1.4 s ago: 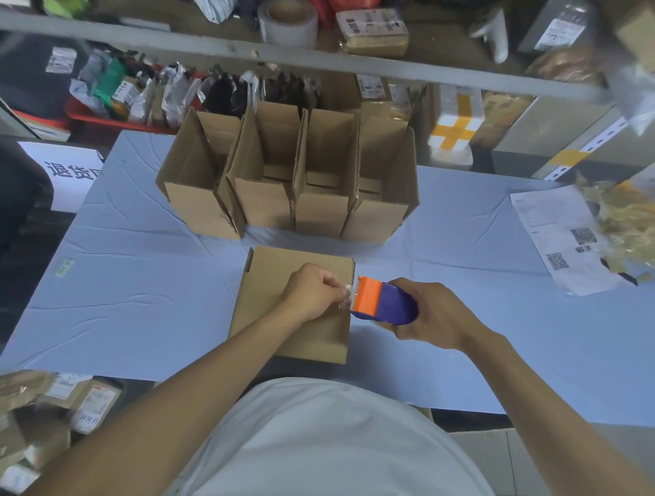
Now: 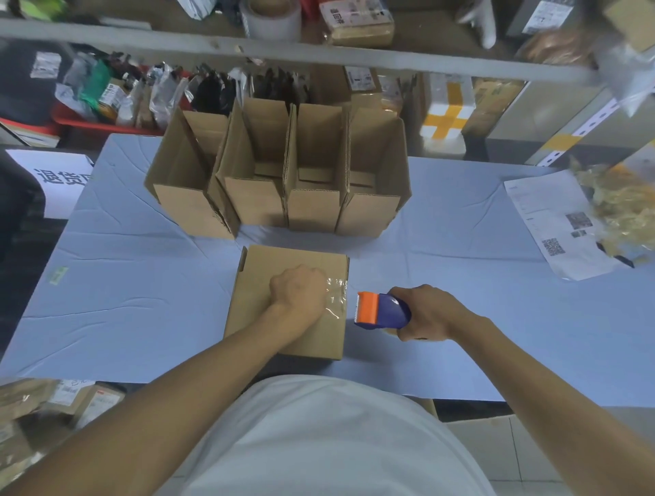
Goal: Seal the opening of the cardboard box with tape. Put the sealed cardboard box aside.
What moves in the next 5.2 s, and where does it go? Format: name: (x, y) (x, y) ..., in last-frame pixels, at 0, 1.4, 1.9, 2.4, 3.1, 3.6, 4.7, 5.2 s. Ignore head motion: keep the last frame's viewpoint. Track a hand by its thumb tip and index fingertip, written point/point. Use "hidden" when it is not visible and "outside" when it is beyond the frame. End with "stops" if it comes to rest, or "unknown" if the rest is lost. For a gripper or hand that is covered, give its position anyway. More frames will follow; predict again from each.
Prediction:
brown cardboard box: (289, 302) (282, 305) (260, 291) (277, 328) (284, 304) (282, 299) (226, 330) (81, 288)
orange and blue tape dispenser: (383, 311) (386, 297) (399, 301) stops
left hand: (307, 291)/(311, 285) (345, 332)/(345, 332) (290, 341)/(294, 316) (261, 288)/(268, 285) (255, 271)/(256, 277) (257, 269)/(257, 272) (179, 330)/(168, 290) (14, 304)/outside
right hand: (397, 337)/(389, 307) (384, 319)/(380, 293) (324, 314)/(309, 281) (303, 285)/(304, 275) (291, 260)/(299, 267) (293, 258)/(297, 248) (271, 338)/(285, 301) (137, 277)/(136, 264)

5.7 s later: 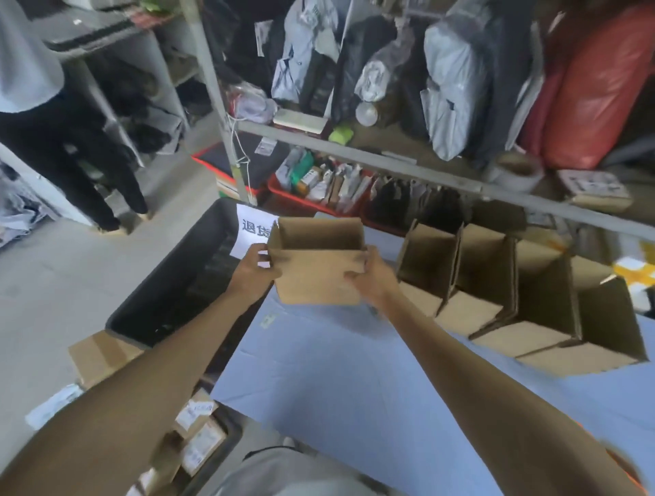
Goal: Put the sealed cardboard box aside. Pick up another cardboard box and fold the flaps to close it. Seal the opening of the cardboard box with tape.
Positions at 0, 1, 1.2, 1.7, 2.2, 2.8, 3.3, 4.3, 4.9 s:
brown cardboard box: (318, 262) (332, 243) stops
brown cardboard box: (426, 268) (426, 268) (418, 282) (417, 305) (422, 337) (418, 388) (406, 399) (506, 417) (509, 417)
orange and blue tape dispenser: (619, 462) (619, 462) (619, 462) (619, 462) (619, 462) (619, 462) (619, 462) (574, 451) (604, 443)
left hand: (279, 273)/(275, 253) (383, 306)/(407, 276) (399, 294)/(397, 296) (399, 310)/(416, 289) (408, 316)/(410, 287) (411, 336)/(397, 351) (389, 386)/(398, 336) (498, 398)/(511, 369) (573, 425)/(574, 416)
right hand: (345, 272)/(360, 251) (415, 331)/(429, 302) (426, 336)/(449, 303) (428, 329)/(455, 325) (475, 379)/(483, 354) (487, 371)/(481, 381) (449, 422)/(450, 400) (595, 466)/(609, 454) outside/(636, 431)

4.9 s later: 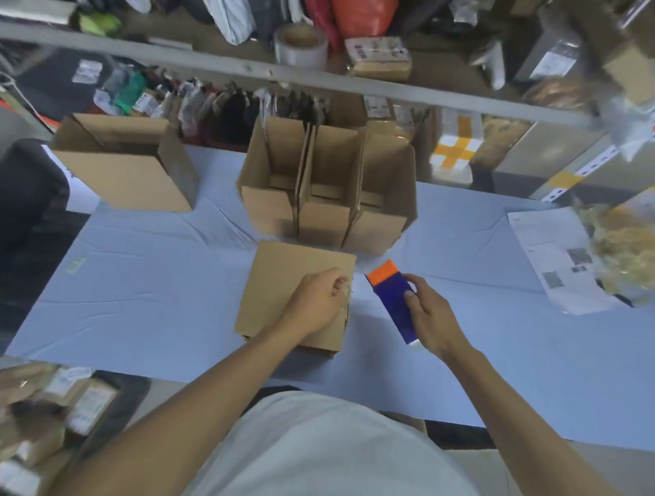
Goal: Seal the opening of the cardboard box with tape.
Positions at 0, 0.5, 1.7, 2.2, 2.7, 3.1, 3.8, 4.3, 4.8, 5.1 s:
orange and blue tape dispenser: (395, 299) (391, 287) (377, 283) (382, 280) (397, 287) (391, 283) (386, 285) (403, 290) (386, 299) (404, 280)
left hand: (339, 286)/(346, 279) (349, 264)/(354, 263) (339, 273)/(341, 276) (340, 270)/(340, 270) (320, 275)/(329, 280) (317, 271)/(323, 276) (358, 298)/(357, 271) (351, 293)/(359, 273) (358, 288)/(349, 294) (350, 271)/(360, 276)
right hand: (410, 292)/(398, 279) (403, 281)/(393, 270) (367, 307)/(378, 277) (375, 304)/(381, 271) (392, 311)/(394, 277) (389, 308)/(389, 273) (382, 309)/(383, 276) (402, 315)/(398, 283) (373, 315)/(384, 301) (400, 306)/(405, 279)

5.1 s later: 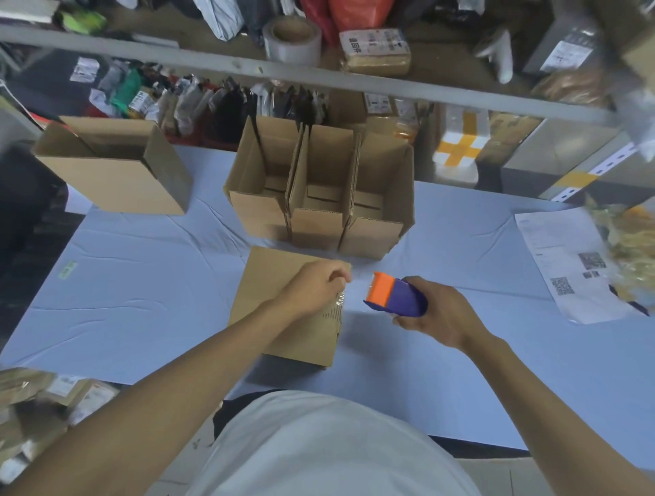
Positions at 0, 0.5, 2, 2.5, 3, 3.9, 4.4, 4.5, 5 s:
orange and blue tape dispenser: (395, 296) (377, 303) (375, 318) (389, 319) (388, 321) (387, 323) (382, 321) (384, 321) (376, 326)
left hand: (342, 281)/(352, 286) (339, 293)/(342, 297) (323, 302)/(319, 295) (339, 311)/(349, 314) (341, 300)/(343, 308) (314, 312)/(317, 321) (311, 309)/(305, 316) (313, 311)/(307, 316) (338, 317)/(342, 308)
right hand: (394, 319)/(401, 289) (373, 333)/(378, 294) (380, 340)/(378, 307) (389, 339)/(396, 320) (385, 352)/(388, 312) (382, 353)/(384, 312) (384, 347)/(382, 310) (384, 348)/(383, 309) (382, 351)/(378, 316)

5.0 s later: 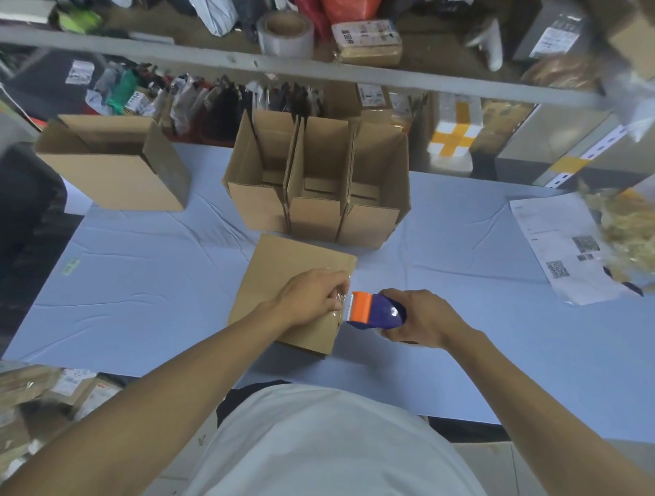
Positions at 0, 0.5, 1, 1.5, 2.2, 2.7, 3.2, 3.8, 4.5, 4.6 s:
brown cardboard box: (293, 294) (293, 292) (291, 293) (279, 297) (231, 263) (241, 272) (234, 272) (233, 273) (233, 260) (236, 256)
orange and blue tape dispenser: (376, 311) (373, 314) (389, 286) (397, 296) stops
left hand: (337, 302)/(341, 293) (333, 302)/(351, 294) (350, 309)/(339, 315) (322, 317)/(322, 293) (218, 265)/(223, 263) (231, 235)/(237, 239) (249, 233)/(246, 238) (228, 226)/(228, 233) (251, 284)/(259, 216) (247, 250)/(245, 197)
right hand: (381, 334)/(376, 300) (378, 336)/(377, 309) (392, 299)/(397, 276) (344, 291)/(332, 258) (266, 253)/(261, 242) (260, 241)/(252, 236) (258, 240)/(254, 238) (258, 238)/(256, 243) (295, 236)/(296, 233) (301, 242)/(304, 239)

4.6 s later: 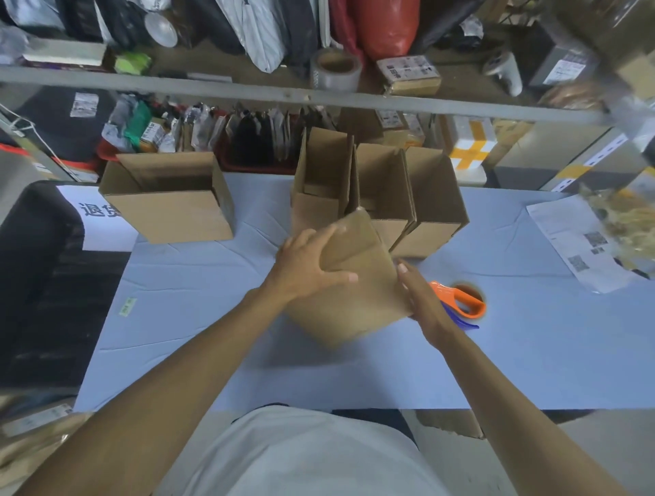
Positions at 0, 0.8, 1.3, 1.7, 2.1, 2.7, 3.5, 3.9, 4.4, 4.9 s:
brown cardboard box: (343, 280) (335, 322) (371, 346) (378, 343) (377, 341) (366, 337) (338, 309) stops
orange and blue tape dispenser: (457, 304) (457, 304) (457, 304) (457, 304) (457, 304) (443, 299) (417, 298) (417, 303) (411, 307) (441, 306)
left hand: (355, 274)/(334, 224) (369, 329)/(346, 277) (363, 303)/(358, 287) (364, 287)/(367, 290) (354, 285)/(356, 289) (395, 306)/(368, 271) (391, 289)/(397, 296) (389, 291)/(395, 298) (371, 304)/(383, 310) (358, 289)/(350, 300)
right hand: (402, 262)/(391, 258) (375, 327)/(375, 314) (384, 299)/(385, 293) (382, 291)/(382, 293) (383, 288)/(386, 294) (447, 316)/(461, 299) (420, 321)/(428, 295) (427, 325)/(424, 294) (424, 328)/(418, 297) (456, 326)/(450, 300)

